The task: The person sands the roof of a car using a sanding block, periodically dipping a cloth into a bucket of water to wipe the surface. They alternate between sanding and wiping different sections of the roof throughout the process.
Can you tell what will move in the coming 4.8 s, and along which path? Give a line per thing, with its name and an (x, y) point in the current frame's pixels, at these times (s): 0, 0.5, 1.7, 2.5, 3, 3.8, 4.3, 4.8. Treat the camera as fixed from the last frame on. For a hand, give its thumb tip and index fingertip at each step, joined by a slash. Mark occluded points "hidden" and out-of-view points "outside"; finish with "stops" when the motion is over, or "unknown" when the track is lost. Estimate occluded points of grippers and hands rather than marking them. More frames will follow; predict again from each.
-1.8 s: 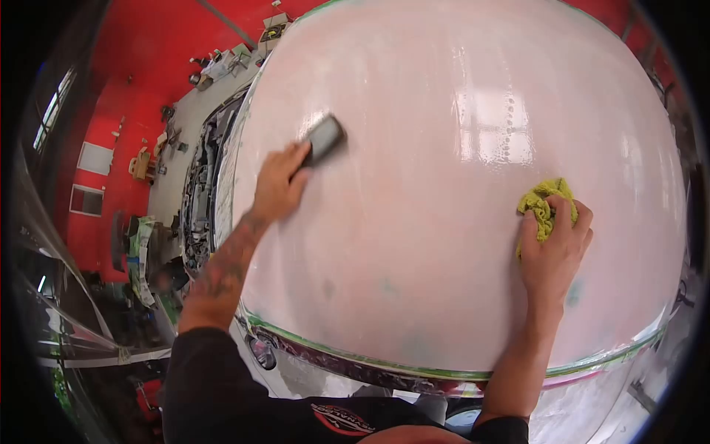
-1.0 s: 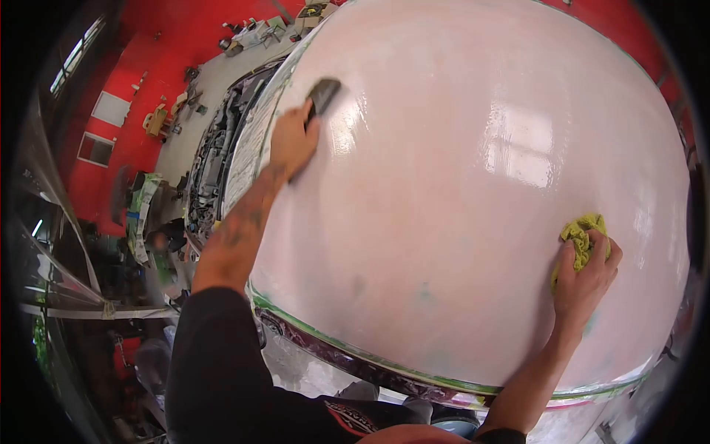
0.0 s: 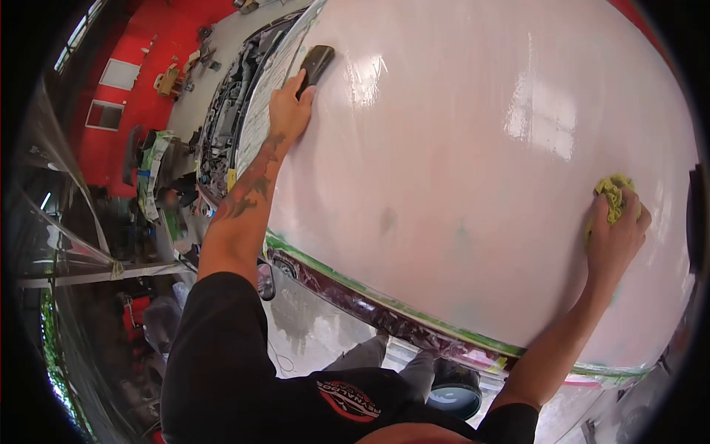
black sanding block with sandpaper: (307, 80) (385, 78) (491, 151) (485, 236) (508, 266) (543, 293) (504, 285) (485, 283)
yellow-green cloth: (611, 198) (611, 197) (290, 221) (296, 195) (292, 193) (287, 188) (291, 193) (289, 187)
left hand: (308, 94)/(302, 76) (393, 104)/(394, 74) (295, 208)/(308, 187) (314, 210)/(292, 189) (308, 208)/(286, 188) (310, 203)/(298, 187) (317, 203)/(290, 183) (313, 200)/(283, 182)
right hand: (605, 200)/(623, 189) (605, 201)/(621, 190) (450, 167)/(497, 142) (476, 278)/(482, 247) (491, 305)/(506, 284) (519, 309)/(540, 288) (493, 301)/(503, 279) (488, 293)/(498, 268)

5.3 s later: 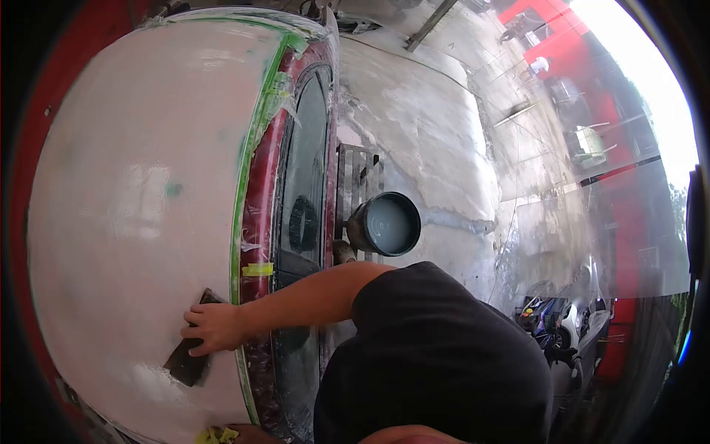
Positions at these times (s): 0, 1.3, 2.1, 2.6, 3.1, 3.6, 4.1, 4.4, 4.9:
black sanding block with sandpaper: (195, 344) (123, 214) (108, 183) (109, 244) (132, 317) (181, 381) (180, 391) (178, 394) (172, 391)
right hand: (207, 343)/(188, 347) (148, 214)/(127, 213) (129, 173)/(110, 180) (126, 224)/(110, 237) (143, 296)/(129, 311) (185, 362)/(175, 377) (179, 369)/(173, 386) (180, 379)/(168, 391) (175, 375)/(164, 386)

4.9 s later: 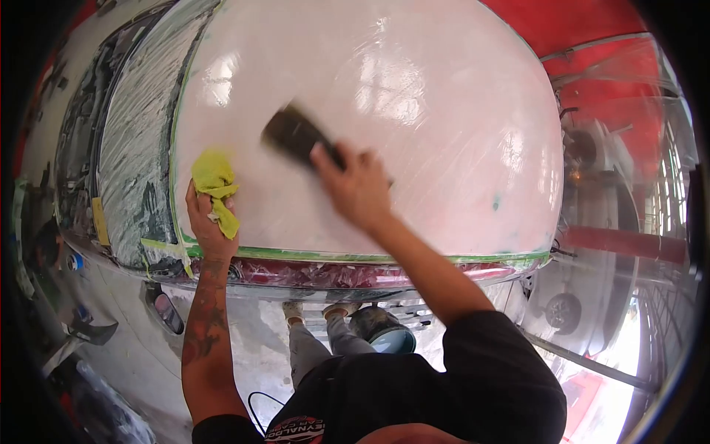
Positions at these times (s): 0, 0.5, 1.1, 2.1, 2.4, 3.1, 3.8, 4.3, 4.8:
black sanding block with sandpaper: (313, 147) (377, 136) (346, 234) (386, 185) (500, 105) (470, 160) (503, 75) (506, 70) (514, 75)
yellow-green cloth: (216, 186) (216, 187) (215, 184) (211, 187) (202, 189) (196, 194) stops
left hand: (226, 197)/(211, 180) (226, 196)/(211, 177) (226, 194)/(207, 178) (223, 197)/(208, 181) (214, 201)/(201, 186) (211, 205)/(192, 189) (206, 212)/(185, 195) stops
right hand: (340, 163)/(327, 140) (396, 166)/(388, 143) (374, 242)/(350, 229) (406, 199)/(401, 175) (492, 124)/(501, 110) (482, 178)/(488, 155) (504, 93)/(505, 78) (505, 81)/(506, 68) (509, 82)/(512, 72)

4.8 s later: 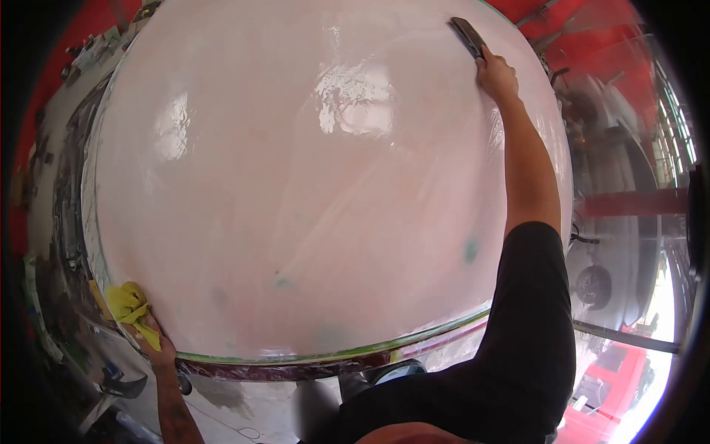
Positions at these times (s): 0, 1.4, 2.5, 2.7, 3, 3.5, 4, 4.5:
black sanding block with sandpaper: (475, 47) (266, 26) (475, 79) (369, 38) (199, 101) (185, 180) (386, 187) (435, 238)
right hand: (470, 59)/(472, 43) (272, 39)/(279, 28) (455, 76)/(468, 65) (362, 57)/(376, 44) (209, 115)/(208, 95) (212, 200)/(192, 172) (382, 218)/(384, 184) (416, 260)/(422, 232)

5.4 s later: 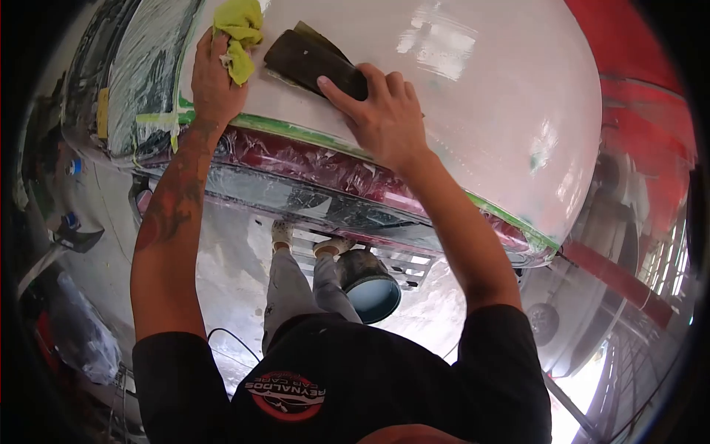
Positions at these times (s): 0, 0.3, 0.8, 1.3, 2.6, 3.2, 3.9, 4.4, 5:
black sanding block with sandpaper: (331, 75) (468, 166) (457, 165) (446, 162) (503, 193) (530, 130) (544, 158) (487, 178) (346, 102)
yellow-green cloth: (238, 31) (245, 53) (248, 70) hidden (234, 45) (240, 29) (236, 34) (224, 35) (234, 32)
left hand: (245, 51)/(228, 24) (247, 49)/(230, 21) (244, 51)/(228, 20) (245, 52)/(232, 22) (238, 51)/(225, 31) (241, 53)/(231, 26) (238, 55)/(226, 30) (228, 55)/(217, 36) (239, 56)/(228, 30)
right hand: (358, 115)/(330, 88) (471, 188)/(457, 173) (463, 188)/(447, 174) (453, 181)/(433, 166) (502, 210)/(497, 195) (506, 138)/(520, 120) (525, 165)/(543, 157) (492, 205)/(491, 186) (373, 130)/(344, 106)

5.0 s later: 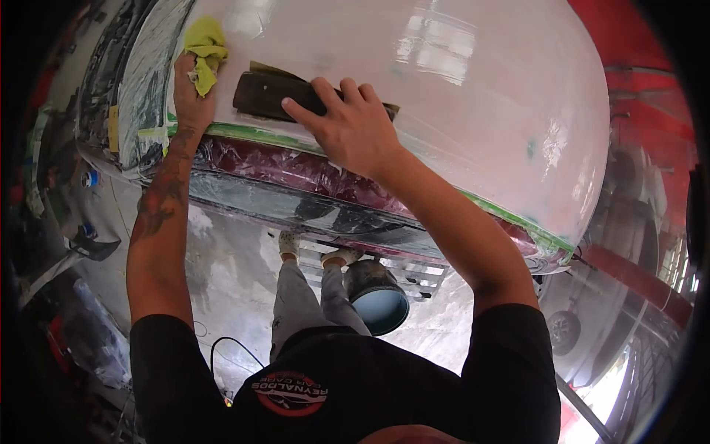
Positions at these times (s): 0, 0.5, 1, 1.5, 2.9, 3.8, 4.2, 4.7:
black sanding block with sandpaper: (302, 101) (304, 51) (504, 95) (550, 143) outside (476, 49) outside (575, 115)
yellow-green cloth: (205, 50) (208, 50) (205, 54) (200, 58) (203, 60) (207, 55) (206, 56) (198, 63)
right hand: (334, 127)/(299, 104) (330, 67)/(328, 38) (496, 120)/(511, 101) (537, 160)/(553, 150) (370, 14)/outside (465, 76)/(476, 51) (333, 7)/outside (562, 113)/(573, 109)

